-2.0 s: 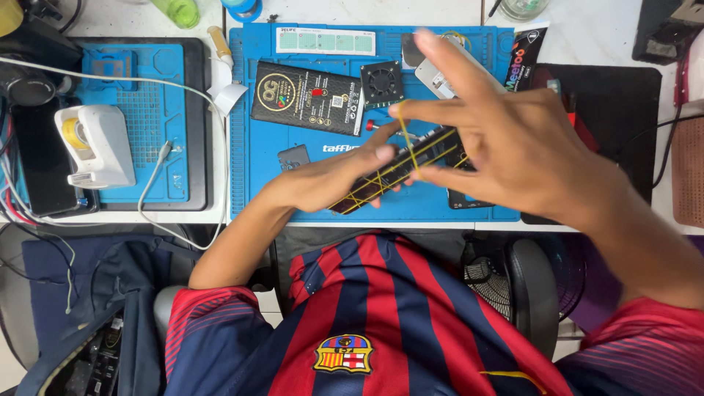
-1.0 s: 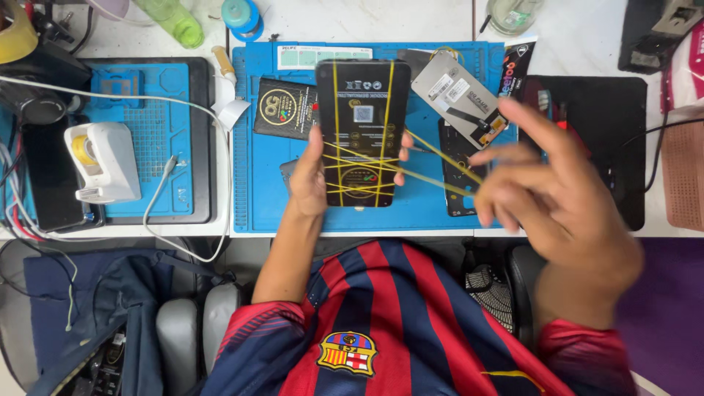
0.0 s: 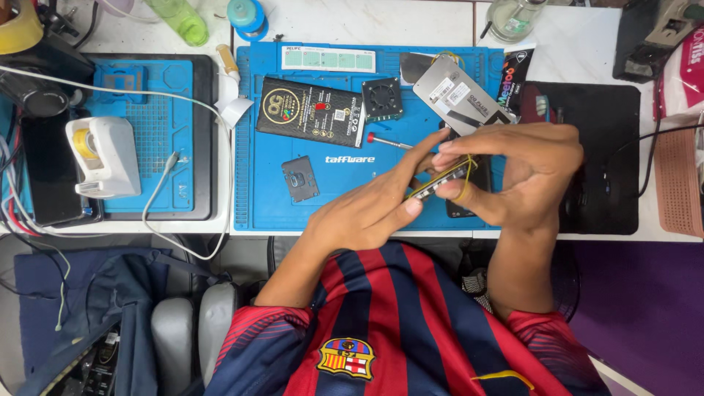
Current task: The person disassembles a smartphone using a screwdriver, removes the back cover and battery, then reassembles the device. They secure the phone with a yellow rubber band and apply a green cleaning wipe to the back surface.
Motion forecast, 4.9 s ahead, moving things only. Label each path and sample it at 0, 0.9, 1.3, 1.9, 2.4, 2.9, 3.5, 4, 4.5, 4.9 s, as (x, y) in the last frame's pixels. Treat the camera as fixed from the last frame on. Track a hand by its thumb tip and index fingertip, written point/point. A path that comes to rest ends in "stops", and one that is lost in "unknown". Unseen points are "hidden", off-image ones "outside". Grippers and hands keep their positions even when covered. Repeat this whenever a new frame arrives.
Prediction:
black smartphone wrapped in yellow bands: (427, 189) (437, 203) (408, 175) (382, 175) (385, 175) (394, 189) (408, 193) (401, 193) (401, 191) (413, 196)
yellow rubber band: (466, 173) (443, 191) hidden hidden hidden hidden hidden hidden hidden hidden
yellow rubber band: (448, 56) (448, 56) (448, 56) (447, 56) (449, 46) (506, 30) (416, 183) (448, 168) (476, 181) (510, 176)
left hand: (422, 203)/(436, 132) (432, 198)/(447, 184) (388, 155)/(437, 151) (353, 147)/(412, 156) (359, 144)/(414, 153) (378, 159)/(428, 179) (411, 170)/(415, 202) (389, 166)/(428, 183) (359, 155)/(440, 160) (369, 176)/(415, 172)
right hand: (443, 176)/(456, 138) (444, 166)/(440, 177) (503, 94)/(488, 79) (466, 59)/(465, 52) (467, 44)/(466, 44) (534, 19)/(526, 13) (422, 201)/(381, 91) (446, 192)/(472, 46) (538, 188)/(589, 87) (506, 174)/(651, 107)

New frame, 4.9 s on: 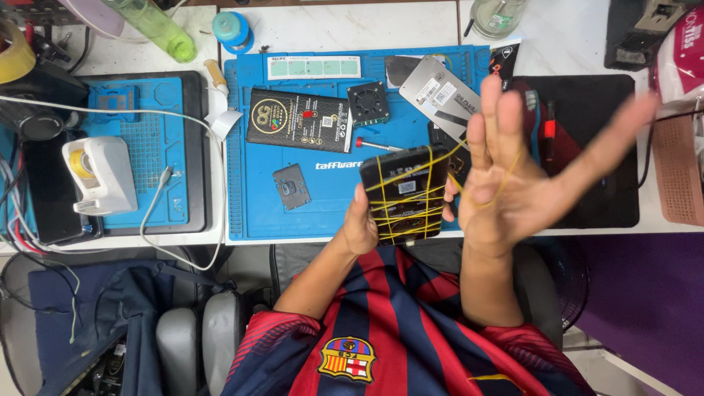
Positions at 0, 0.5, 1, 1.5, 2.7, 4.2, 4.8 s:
black smartphone wrapped in yellow bands: (405, 196) (418, 200) (422, 191) (394, 211) (372, 221) (313, 126) (372, 127)
yellow rubber band: (475, 171) (442, 193) (434, 186) (431, 192) hidden hidden hidden
small black and green fan lamp module: (368, 103) (368, 103) (368, 103) (368, 103) (368, 103) (408, 67) (426, 84)
left hand: (359, 178)/(407, 171) (405, 208)/(430, 170) (418, 201)/(434, 172) (405, 177)/(427, 217) (389, 182)/(404, 222) (267, 126)/(339, 87) (330, 107)/(412, 122)
right hand: (484, 169)/(627, 94) (414, 192)/(429, 165) (423, 172)/(426, 168) (446, 177)/(447, 130) (417, 245)/(401, 177) (404, 100)/(416, 26) (422, 130)/(425, 23)

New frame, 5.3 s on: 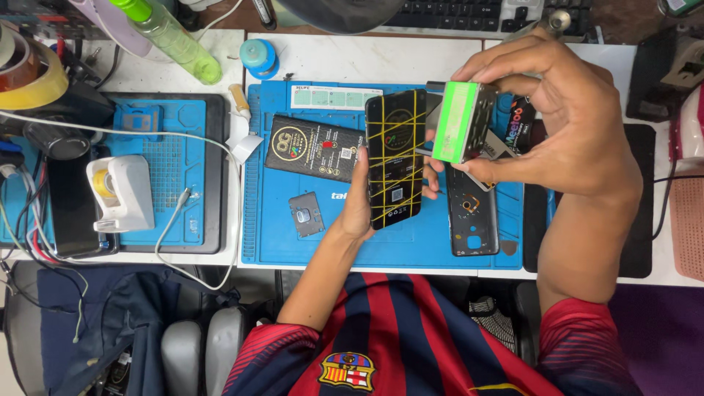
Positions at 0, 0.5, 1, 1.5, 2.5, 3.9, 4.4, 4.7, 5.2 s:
small black and green fan lamp module: (464, 122) (432, 148) (427, 169) (414, 207) (421, 162) (433, 197) (435, 184) (458, 112) (430, 170)
left hand: (356, 145)/(431, 134) (358, 147)/(412, 143) (359, 146)/(409, 138) (358, 145)/(407, 139) (356, 145)/(408, 143) (351, 141)/(397, 141) (351, 141)/(399, 140) (356, 142)/(420, 156) (358, 145)/(410, 141)
right hand: (460, 161)/(479, 77) (436, 184)/(438, 115) (435, 204)/(423, 137) (427, 241)/(401, 182) (417, 200)/(411, 131) (442, 235)/(418, 169) (443, 222)/(419, 157) (440, 147)/(457, 76) (432, 205)/(423, 140)

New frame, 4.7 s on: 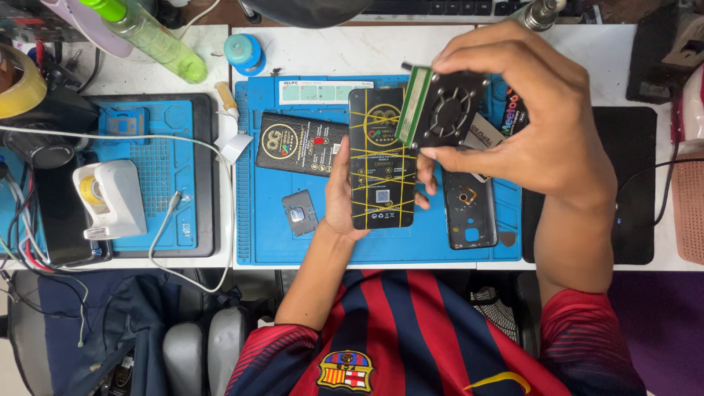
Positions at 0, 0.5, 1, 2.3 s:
black smartphone wrapped in yellow bands: (382, 158) (380, 157) (386, 152) (386, 180)
small black and green fan lamp module: (444, 108) (418, 168) (420, 162) (393, 229)
left hand: (343, 137)/(410, 150) (345, 140)/(400, 134) (349, 134)/(400, 126) (348, 171)/(401, 160)
right hand: (429, 143)/(444, 68) (423, 203)/(410, 137) (416, 197)/(412, 125) (399, 262)/(392, 196)

